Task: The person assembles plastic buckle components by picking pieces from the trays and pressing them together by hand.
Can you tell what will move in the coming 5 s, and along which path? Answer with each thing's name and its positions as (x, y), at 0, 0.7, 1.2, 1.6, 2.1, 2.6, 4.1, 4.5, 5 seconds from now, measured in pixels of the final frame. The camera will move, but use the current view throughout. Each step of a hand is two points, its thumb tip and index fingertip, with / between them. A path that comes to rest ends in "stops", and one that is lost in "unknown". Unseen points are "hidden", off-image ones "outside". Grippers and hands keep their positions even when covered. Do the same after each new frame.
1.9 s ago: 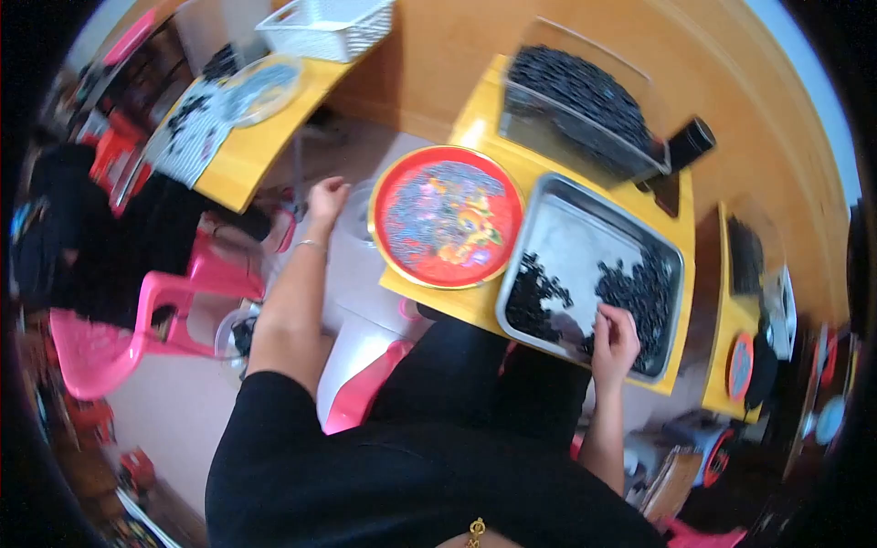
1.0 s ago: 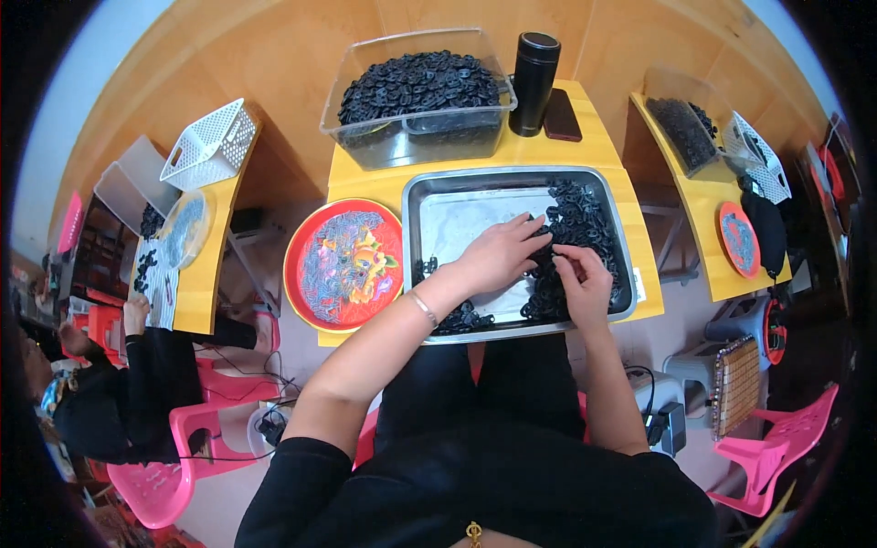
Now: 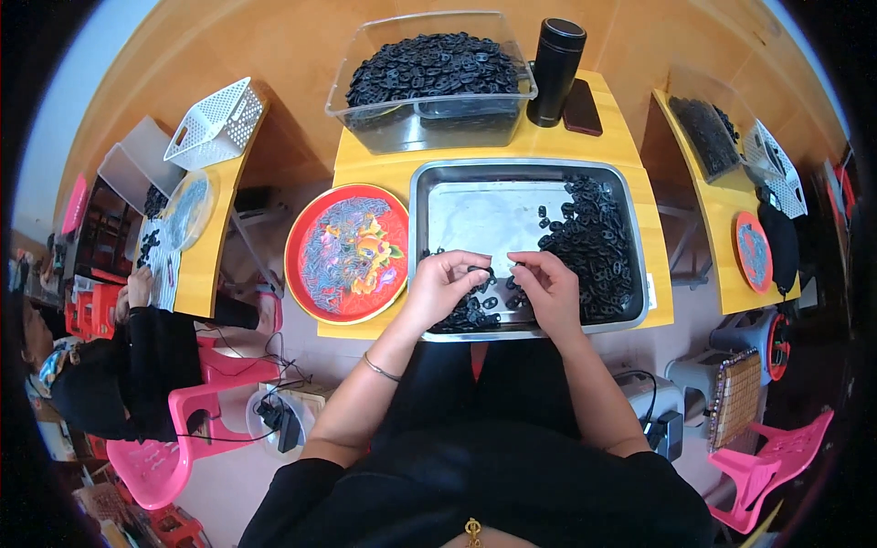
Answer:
small black buckle insert: hidden (505, 270) (500, 270) (503, 269) (503, 271) (495, 271) (492, 277) (492, 289) (496, 287)
right hand: (521, 268)/(516, 254) (510, 276)/(505, 259) (505, 275)/(501, 261) (506, 274)/(505, 258) (506, 275)/(507, 263) (501, 278)/(503, 264) (496, 283)/(502, 264) (491, 297)/(494, 275) (491, 299)/(493, 274)

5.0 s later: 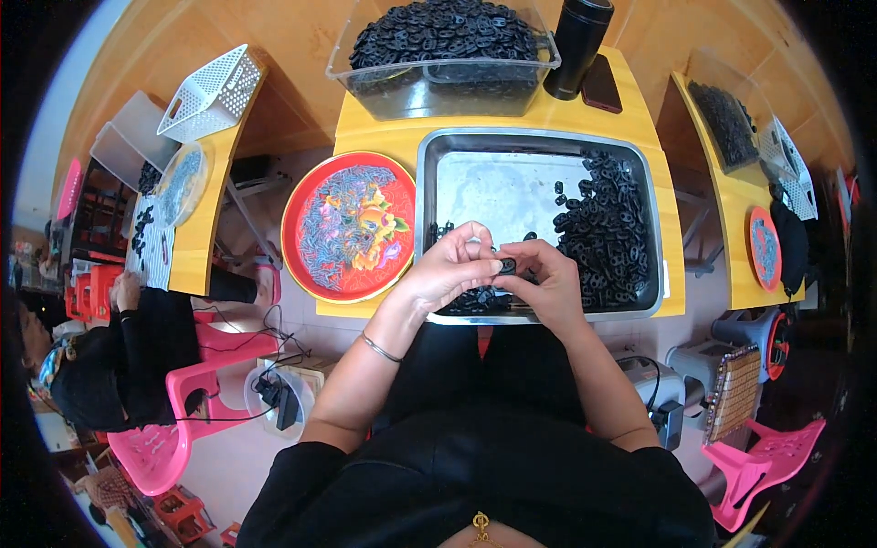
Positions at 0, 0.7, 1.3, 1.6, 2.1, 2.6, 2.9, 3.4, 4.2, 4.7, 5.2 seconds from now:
small metal pin: hidden hidden hidden hidden hidden (456, 227) (491, 230) (495, 237) (499, 242) stops
left hand: (499, 259)/(492, 241) (457, 87)/(451, 80) (388, 233)/(394, 223) (396, 247)/(400, 236) (403, 236)/(397, 236) (452, 227)/(450, 221) (490, 232)/(493, 224) (493, 234)/(497, 226) (498, 244)/(494, 232) (500, 240)/(495, 233) (498, 239)/(500, 243)
right hand: (502, 278)/(506, 251) (512, 262)/(520, 232) (515, 255)/(515, 248) (517, 253)/(517, 247) (520, 253)/(519, 245) (521, 281)/(520, 268) (515, 272)/(515, 261) (513, 260)/(513, 248) (513, 250)/(513, 238) stops

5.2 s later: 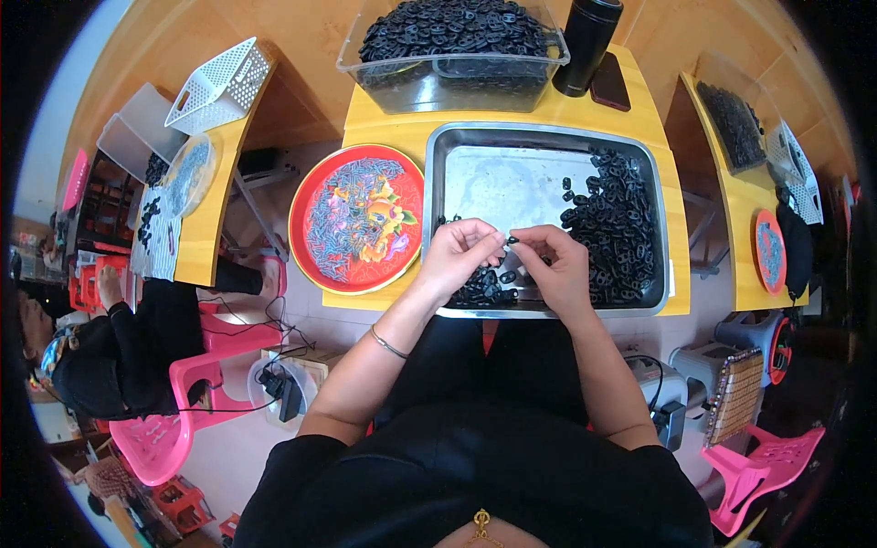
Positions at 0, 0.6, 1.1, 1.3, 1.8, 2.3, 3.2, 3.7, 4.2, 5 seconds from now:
small black buckle insert: (513, 240) (530, 227) (529, 229) (533, 231) (518, 238) (518, 238) (515, 239) (514, 241) (516, 257) (515, 259)
black oval buckle frame: hidden hidden hidden (516, 257) (500, 238) (504, 234) (508, 238) (511, 242) (513, 258) (512, 259)
left hand: (504, 234)/(506, 238) (510, 245)/(513, 237) (508, 277)/(509, 263) (512, 263)/(512, 252) (498, 233)/(502, 218) (501, 237)/(506, 220) (505, 244)/(510, 227) (506, 243)/(512, 231) (508, 250)/(505, 224) (504, 250)/(506, 226)
right hand: (521, 246)/(519, 231) (534, 232)/(532, 224) (536, 232)/(535, 221) (531, 234)/(533, 221) (523, 243)/(523, 229) (523, 243)/(523, 229) (520, 245)/(523, 235) (519, 248)/(525, 237) (510, 269)/(514, 247) (513, 270)/(515, 247)

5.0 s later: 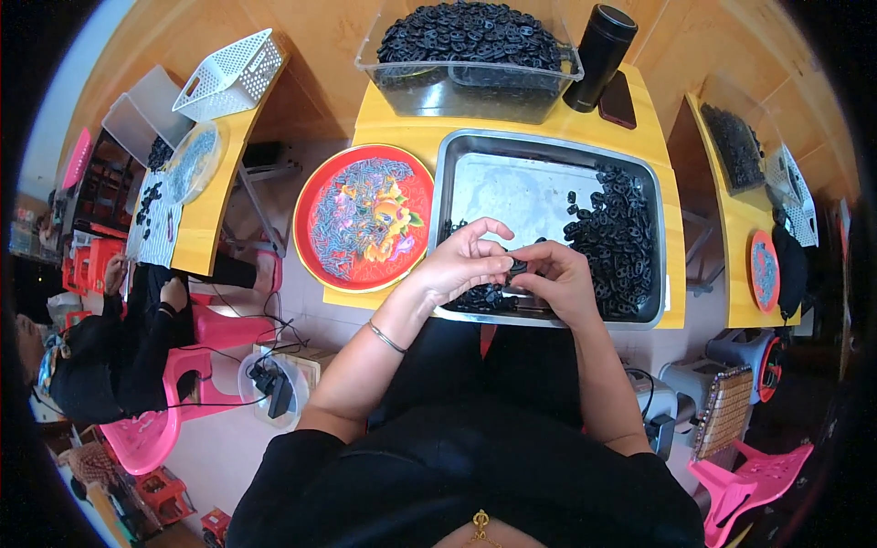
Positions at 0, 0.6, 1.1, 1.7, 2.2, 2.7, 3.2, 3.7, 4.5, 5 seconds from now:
small black buckle insert: (519, 266) (520, 261) (508, 236) hidden hidden hidden hidden hidden hidden hidden
black oval buckle frame: (517, 266) (517, 261) (508, 236) hidden hidden hidden hidden hidden hidden hidden
small metal pin: hidden hidden hidden hidden hidden hidden (480, 234) (509, 239) stops
left hand: (511, 256)/(513, 233) (511, 253)/(512, 233) (504, 238)/(504, 223) (422, 53)/(421, 49) (407, 250)/(411, 243) (414, 236)/(407, 228) (479, 237)/(478, 230) (503, 233)/(510, 224) (505, 244)/(504, 230) (507, 239)/(506, 225)
right hand: (517, 276)/(520, 254) (515, 271)/(518, 248) (516, 266)/(523, 232) (526, 248)/(525, 233) (527, 252)/(528, 231) (527, 249)/(526, 233) (520, 267)/(514, 255) (524, 256)/(529, 250) (522, 252)/(523, 240) (523, 251)/(523, 237)

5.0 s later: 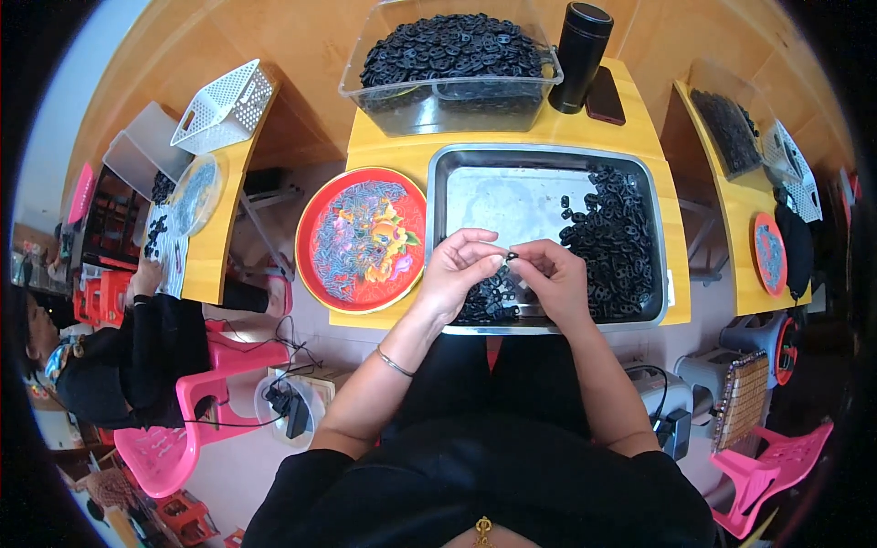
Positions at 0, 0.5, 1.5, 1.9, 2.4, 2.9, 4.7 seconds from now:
small black buckle insert: (511, 255) (514, 258) (535, 241) (526, 242) (518, 254) (518, 256) (512, 261)
black oval buckle frame: hidden hidden (519, 282) (499, 244) (502, 245) (503, 248) (505, 260)
left hand: (500, 251)/(499, 237) (502, 255)/(505, 254) (514, 287)/(517, 273) (501, 251)/(497, 242) (496, 248)/(498, 234) (499, 252)/(498, 241) (506, 256)/(506, 257)
right hand: (518, 261)/(517, 248) (522, 261)/(522, 252) (537, 244)/(541, 234) (533, 249)/(534, 232) (523, 259)/(526, 245) (522, 260)/(525, 247) (522, 262)/(524, 255)

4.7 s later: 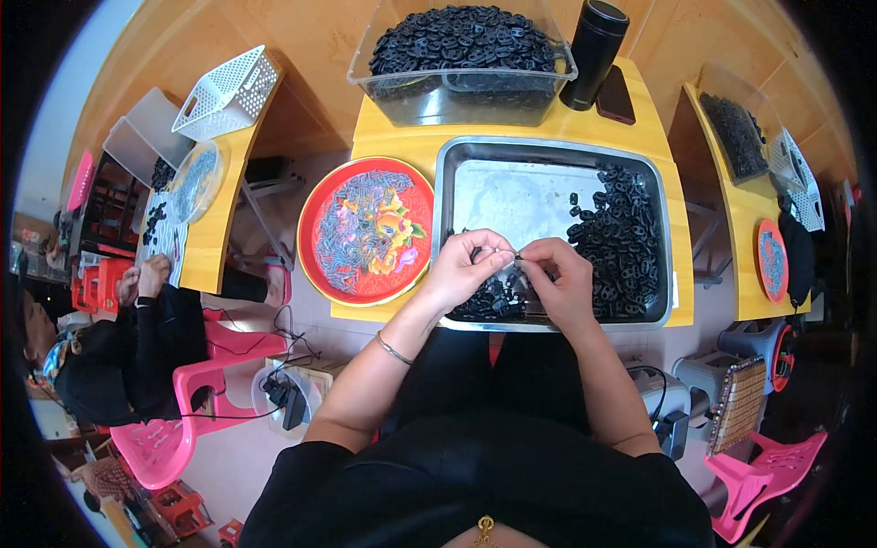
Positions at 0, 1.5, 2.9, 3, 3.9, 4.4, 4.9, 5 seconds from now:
left hand: (514, 252)/(514, 252) (509, 249)/(510, 235) (511, 251)/(512, 245) (512, 252)/(509, 245) (515, 260)/(509, 242) (515, 251)/(510, 239) (489, 94)/(522, 63) (496, 431)/(561, 411)
right hand: (529, 259)/(531, 252) (529, 256)/(529, 243) (520, 267)/(525, 243) (516, 273)/(520, 245) (516, 279)/(521, 253) (513, 276)/(526, 238) (533, 253)/(536, 230) (528, 253)/(531, 233)

